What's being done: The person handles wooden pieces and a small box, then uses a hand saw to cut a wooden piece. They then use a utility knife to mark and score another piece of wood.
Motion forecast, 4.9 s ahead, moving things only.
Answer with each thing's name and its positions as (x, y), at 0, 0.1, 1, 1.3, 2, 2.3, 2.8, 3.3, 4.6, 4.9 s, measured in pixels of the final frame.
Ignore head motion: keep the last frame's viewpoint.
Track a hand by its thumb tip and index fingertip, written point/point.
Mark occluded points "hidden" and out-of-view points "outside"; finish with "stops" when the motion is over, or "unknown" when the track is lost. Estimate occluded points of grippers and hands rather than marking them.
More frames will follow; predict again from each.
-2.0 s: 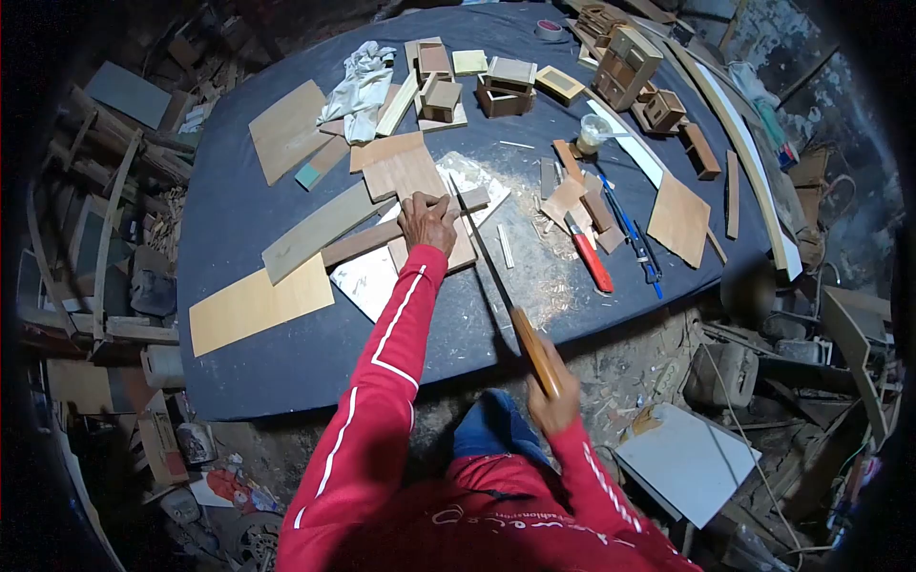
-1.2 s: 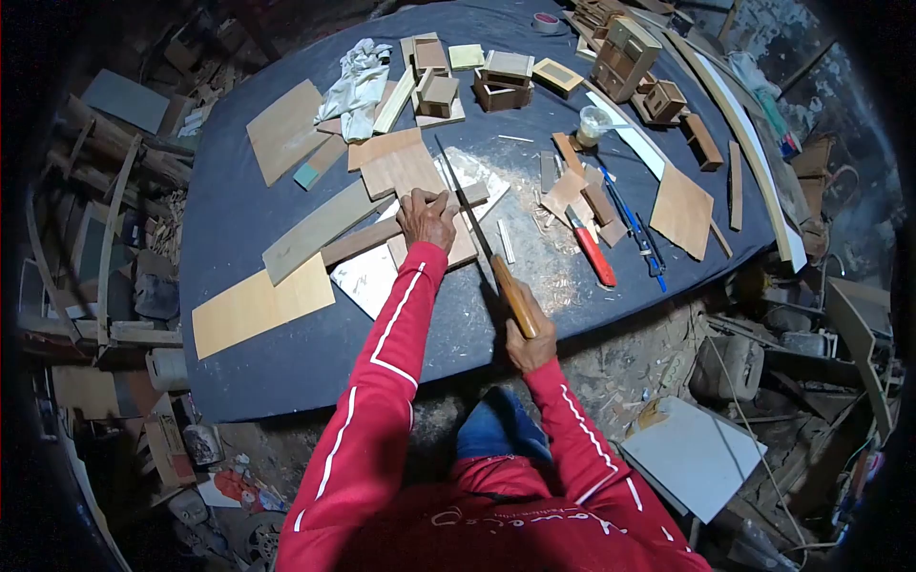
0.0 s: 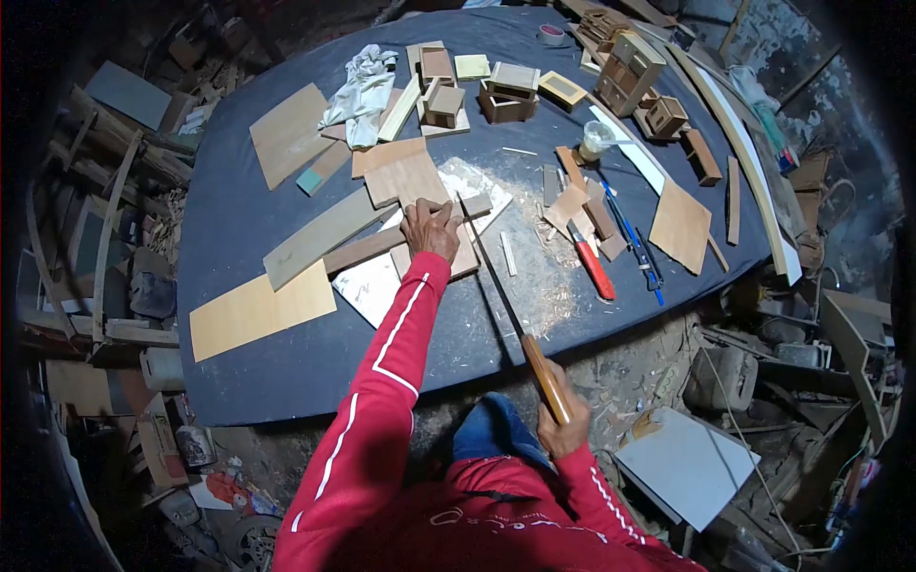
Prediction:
hand saw with wooden handle: (512, 315) (498, 275) (506, 297) (515, 315) (493, 265) (515, 317) (519, 313) (507, 299) (514, 305) (495, 255)
right hand: (544, 391)/(549, 352) (529, 356)/(533, 316) (535, 375)/(539, 334) (546, 391)/(553, 349) (524, 346)/(528, 311) (545, 391)/(549, 357) (547, 386)/(554, 348) (538, 374)/(543, 342) (545, 383)/(548, 348) (525, 332)/(528, 295)

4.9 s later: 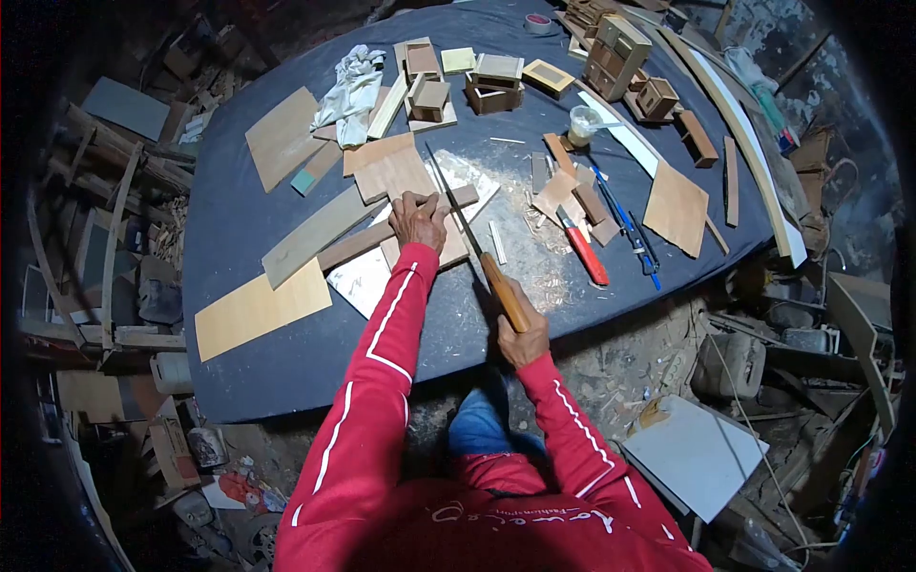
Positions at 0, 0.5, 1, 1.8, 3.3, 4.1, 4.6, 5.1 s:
hand saw with wooden handle: (477, 243) (475, 241) (485, 253) (470, 221) (515, 219) (543, 231) stops
long brown wooden strip: (385, 232) (388, 223) (377, 210) (367, 193) (365, 192) (352, 177) (388, 151) (388, 151)
small brown wooden block: hidden hidden hidden (459, 183) (459, 183) (509, 201) (487, 210) (439, 246)
left hand: (445, 210)/(437, 198) (445, 212)/(438, 198) (444, 214)/(438, 196) (432, 188)/(424, 184) (441, 205)/(433, 183) (446, 212)/(445, 189) (482, 204)/(486, 196) (87, 431)/(78, 411)
right hand: (511, 319)/(512, 282) (509, 313)/(513, 274) (515, 325)/(522, 290) (503, 288)/(508, 251) (504, 306)/(510, 262) (515, 187)/(503, 195) (497, 204)/(491, 206) (466, 239)/(483, 231)

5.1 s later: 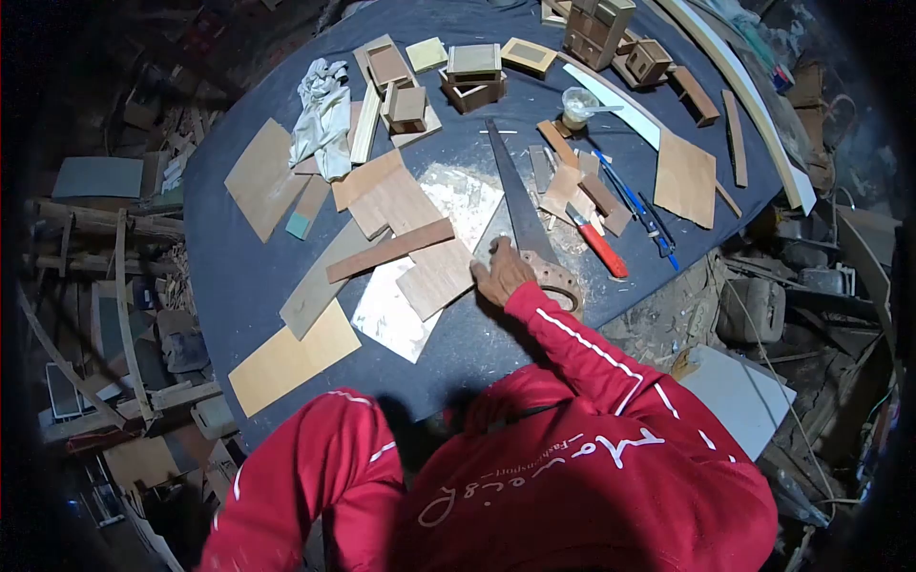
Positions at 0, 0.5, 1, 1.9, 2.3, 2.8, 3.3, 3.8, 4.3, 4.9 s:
small brown wooden block: (453, 272) (418, 307) (390, 336) (444, 302) (464, 289) (471, 295) (472, 296) (471, 294) (475, 293) (484, 301)
red utility knife: (598, 243) (598, 243) (598, 243) (593, 237) (604, 240) (505, 306) (500, 305) (503, 308) (527, 284) (504, 278)
left hand: (184, 548)/(171, 538) (302, 386)/(289, 351) (382, 339)/(386, 345) (440, 300)/(443, 301) (460, 290)/(455, 291) (469, 298)/(459, 295) (471, 296)/(462, 295) (470, 296)/(462, 295) (476, 303)/(469, 300) (485, 310)/(477, 287)
right hand: (480, 264)/(495, 249) (480, 207)/(487, 187) (499, 228)/(508, 210) (567, 264)/(582, 239) (602, 255)/(611, 243) (513, 320)/(515, 324) (503, 319)/(512, 322) (505, 322)/(510, 322) (511, 295)/(514, 315) (495, 299)/(496, 300)

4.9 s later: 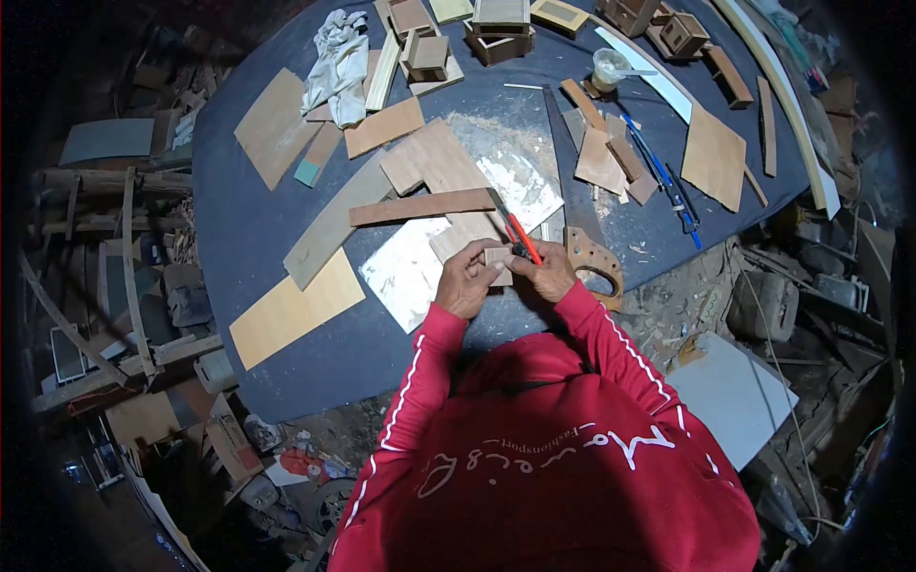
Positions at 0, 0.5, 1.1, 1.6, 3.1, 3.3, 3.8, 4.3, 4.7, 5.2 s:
small brown wooden block: (498, 257) (479, 244) (492, 246) (485, 245) hidden hidden hidden hidden hidden hidden
red utility knife: (521, 235) (527, 260) (518, 264) (528, 269) (471, 55) (461, 50) (453, 52) stops
left hand: (498, 266)/(491, 242) (477, 251)/(467, 237) (488, 254)/(485, 249) (482, 248)/(476, 243) (421, 93)/(388, 78) (417, 84)/(386, 66) (420, 83)/(398, 62) stops
right hand: (510, 256)/(511, 257) (536, 269)/(531, 294) (529, 280)/(530, 278) (541, 284)/(543, 284) (456, 70)/(462, 57) (455, 66)/(454, 51) (446, 67)/(444, 51) stops

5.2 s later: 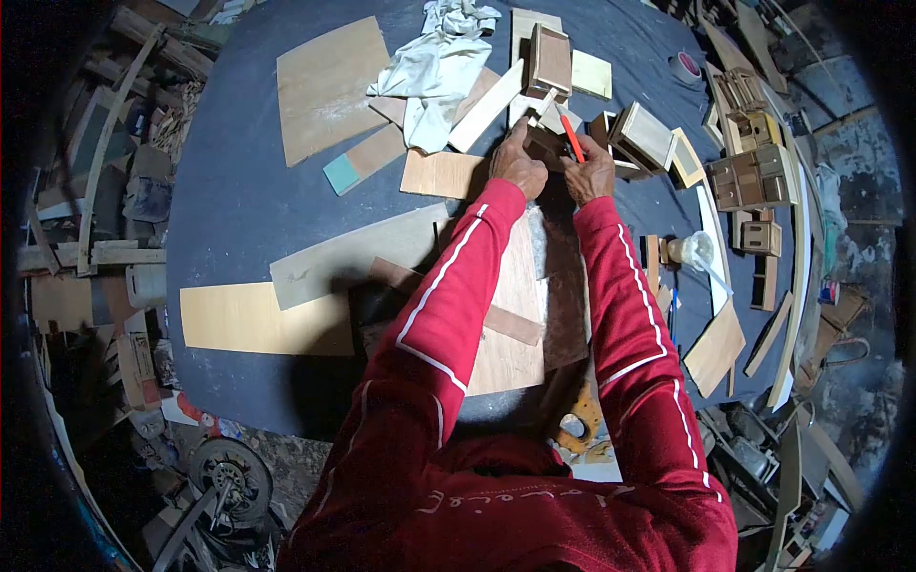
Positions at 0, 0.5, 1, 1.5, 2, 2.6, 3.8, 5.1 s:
red utility knife: (571, 137) (570, 138) (578, 140) (579, 141) (590, 147) (588, 149) (574, 143) (583, 251)
left hand: (532, 161)/(524, 119) (530, 159)/(522, 118) (528, 157)/(526, 119) (527, 158)/(518, 116) (532, 160)/(522, 117) (530, 159)/(522, 117) (270, 198)/(269, 142) (515, 279)/(511, 252)
right hand: (560, 156)/(570, 142) (561, 158)/(569, 141) (558, 157)/(571, 134) (555, 154)/(572, 135) (562, 156)/(583, 137) (564, 159)/(582, 141) (552, 154)/(566, 141) (541, 270)/(546, 266)

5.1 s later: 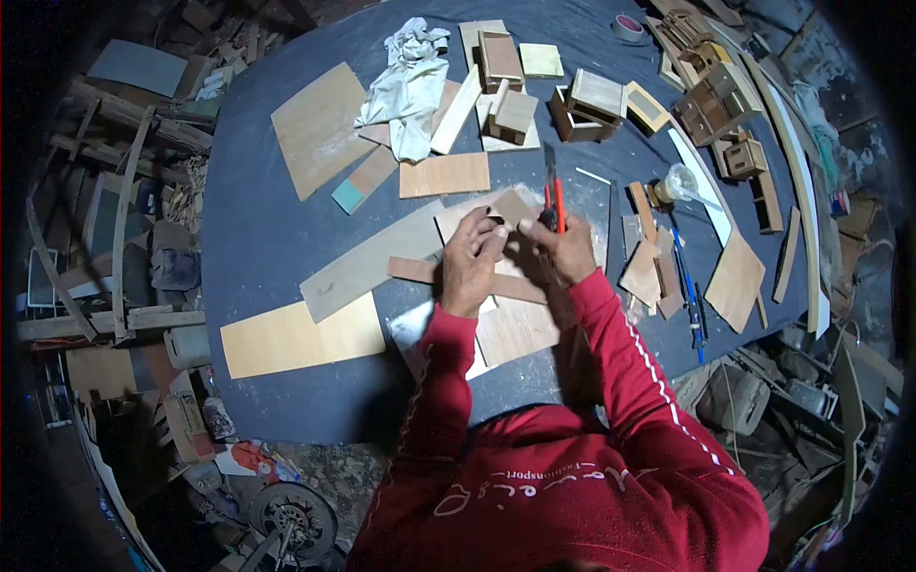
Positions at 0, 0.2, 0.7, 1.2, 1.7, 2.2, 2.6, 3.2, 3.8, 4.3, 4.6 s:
small brown wooden block: (511, 210) (521, 259) (521, 324) (521, 326) (524, 326) (527, 330) (524, 329) (531, 335) (529, 339) (538, 343) (536, 342)
red utility knife: (555, 197) (564, 255) (617, 296) (616, 293) (617, 293) (604, 335) (580, 358) (573, 365) (568, 361) (558, 366) (557, 369)
left hand: (500, 233)/(494, 214) (516, 267)/(517, 267) (515, 329)/(513, 304) (514, 344)/(513, 305) (524, 339)/(506, 296) (518, 338)/(507, 294) (516, 338)/(499, 294) (528, 341)/(523, 329) (529, 345)/(524, 332) (533, 349)/(526, 348) (529, 345)/(526, 345)
right hand: (523, 223)/(528, 221) (531, 275)/(539, 282) (615, 310)/(628, 296) (615, 311)/(628, 291) (618, 313)/(630, 293) (606, 350)/(598, 346) (583, 374)/(578, 372) (576, 382)/(575, 382) (567, 381)/(569, 379) (556, 387)/(559, 382) (554, 391)/(558, 389)

